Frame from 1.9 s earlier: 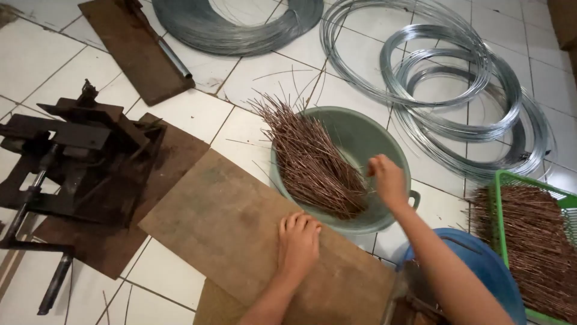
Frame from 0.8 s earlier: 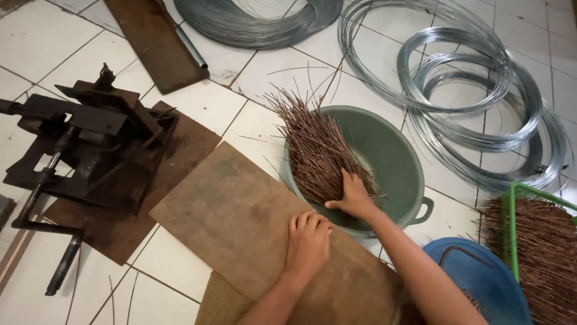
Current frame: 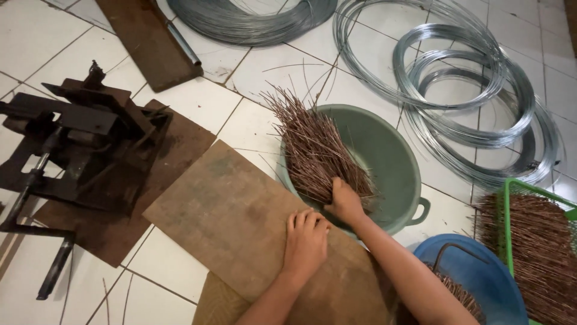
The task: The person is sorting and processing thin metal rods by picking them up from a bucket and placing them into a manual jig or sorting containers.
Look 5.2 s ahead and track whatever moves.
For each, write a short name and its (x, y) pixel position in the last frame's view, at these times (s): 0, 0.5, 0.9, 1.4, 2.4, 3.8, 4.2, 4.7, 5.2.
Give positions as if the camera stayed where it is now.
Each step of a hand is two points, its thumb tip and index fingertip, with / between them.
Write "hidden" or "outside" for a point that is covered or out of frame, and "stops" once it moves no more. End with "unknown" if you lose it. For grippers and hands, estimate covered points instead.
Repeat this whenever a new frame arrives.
bundle of copper rods: (334, 170) (345, 167) (406, 160) (422, 151) (415, 286) (345, 293) stops
left hand: (326, 231)/(328, 227) (326, 230)/(328, 225) (327, 229)/(329, 224) (326, 228)/(328, 222) (362, 287)/(352, 249) (328, 167)/(350, 149) (340, 157)/(344, 149) (327, 126)/(320, 131) (301, 259)/(306, 273)
right hand: (330, 206)/(334, 183) (356, 190)/(359, 166) (391, 181)/(392, 170) (410, 154)/(415, 154) (416, 276)/(414, 274) outside/(378, 316) outside/(380, 322) outside/(381, 324) outside/(381, 324)

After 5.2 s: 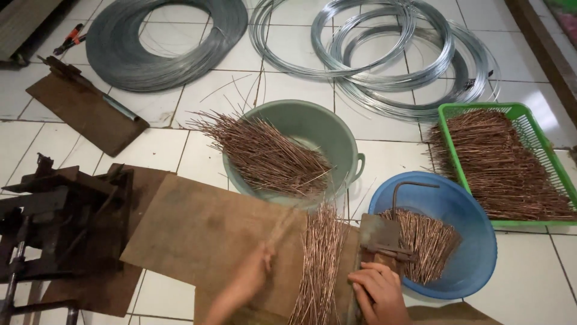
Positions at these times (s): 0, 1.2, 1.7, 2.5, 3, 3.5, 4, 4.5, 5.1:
few thin copper rods: hidden hidden hidden hidden hidden (284, 243) (278, 244) (265, 247) (248, 230)
single thin copper rod: hidden (305, 187) (284, 192) (255, 205) (281, 253) hidden hidden hidden hidden
left hand: (264, 252)/(274, 262) (281, 201)/(286, 202) (283, 201)/(278, 206) (255, 230)/(258, 232) (282, 261)/(272, 271) (286, 260)/(282, 251) (276, 262)/(278, 261) (257, 259)/(260, 256) (241, 259)/(247, 246)
right hand: (355, 289)/(349, 280) (357, 287)/(351, 280) (356, 285)/(349, 280) (356, 290)/(352, 283) (356, 290)/(352, 281) (411, 297)/(406, 287) (407, 315)/(403, 306) (406, 323)/(402, 315) outside/(402, 323)

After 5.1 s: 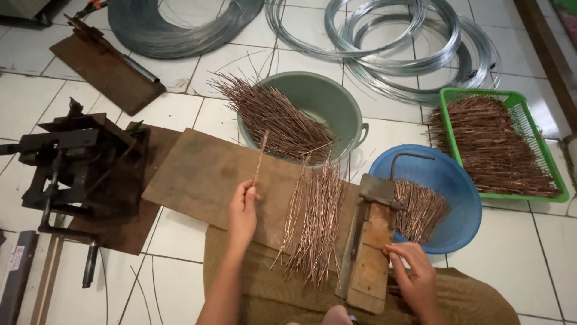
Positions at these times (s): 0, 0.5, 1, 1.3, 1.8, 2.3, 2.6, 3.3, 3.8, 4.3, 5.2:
few thin copper rods: (259, 167) (364, 200) (378, 186) (387, 177) (368, 201) (374, 262) (379, 293) (390, 312) (384, 288) (405, 198) (426, 178)
left hand: (252, 191)/(257, 182) (366, 201)/(371, 193) (379, 198)/(386, 188) (391, 194)/(396, 183) (373, 209)/(374, 192) (380, 287)/(381, 253) (382, 316)/(391, 287) (389, 324)/(379, 262) (390, 286)/(384, 233) (416, 204)/(414, 175) (425, 183)/(433, 178)
right hand: (391, 256)/(387, 249) (413, 257)/(408, 248) (419, 261)/(420, 240) (408, 258)/(409, 237) (420, 277)/(416, 252) (397, 322)/(387, 301) outside/(383, 315) (419, 290)/(427, 279) (386, 247)/(380, 233) (389, 219)/(384, 216) (404, 198)/(399, 194)

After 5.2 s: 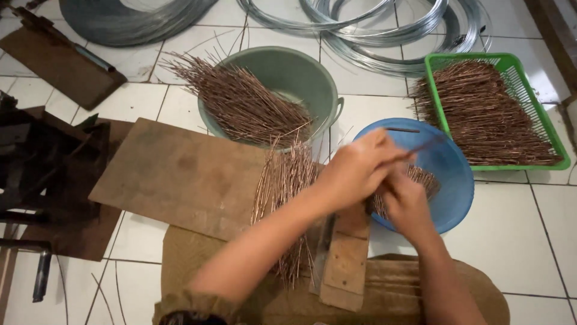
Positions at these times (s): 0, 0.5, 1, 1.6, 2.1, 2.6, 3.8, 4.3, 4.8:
bent metal jig lever: (380, 129) (380, 129) (380, 129) (380, 129) (380, 129) (377, 135) (449, 233) hidden hidden
few thin copper rods: (401, 158) (384, 122) (365, 154) (368, 169) (369, 170) (367, 165) (360, 219) (353, 225) (354, 224)
left hand: (397, 164)/(405, 157) (394, 120)/(391, 112) (368, 150)/(368, 144) (371, 179)/(358, 152) (362, 215)/(343, 173) (360, 213)/(328, 178) (354, 198)/(334, 180) (360, 203)/(332, 175) (359, 201)/(327, 174)
right hand: (382, 183)/(376, 180) (370, 155)/(365, 147) (368, 148)/(370, 160) (368, 148)/(366, 143) (368, 154)/(369, 149) (387, 143)/(396, 128) (482, 286)/outside unknown

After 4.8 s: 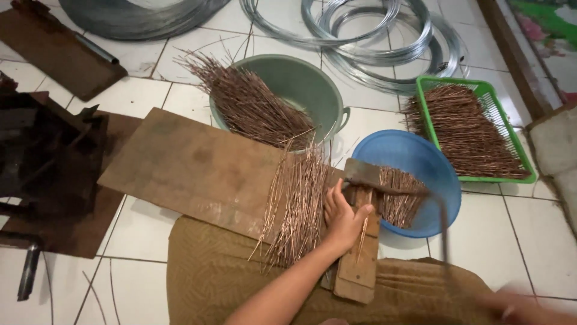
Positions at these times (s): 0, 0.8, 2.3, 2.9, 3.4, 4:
few thin copper rods: (364, 226) (367, 214) (406, 183) (413, 211) hidden hidden
left hand: (372, 205)/(340, 178) (370, 205)/(342, 180) (360, 205)/(355, 191) (369, 215)/(361, 194) (303, 208)/(288, 204) (285, 205)/(280, 205)

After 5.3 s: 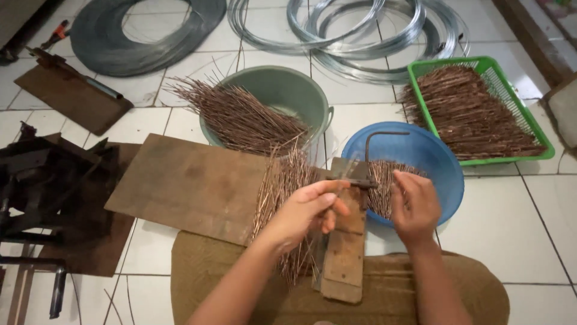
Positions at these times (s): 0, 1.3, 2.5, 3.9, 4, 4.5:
few thin copper rods: (332, 199) (368, 169) (362, 177) (356, 163) (356, 166) (358, 167)
left hand: (331, 194)/(342, 180) (362, 187)/(367, 182) (362, 182)/(365, 174) (359, 155)/(360, 150) (361, 160)/(361, 157) (358, 184)/(334, 155)
right hand: (394, 182)/(396, 172) (348, 210)/(345, 209) (354, 204)/(352, 198) (361, 137)/(359, 134) (357, 141)/(356, 137) (356, 146)/(356, 141)

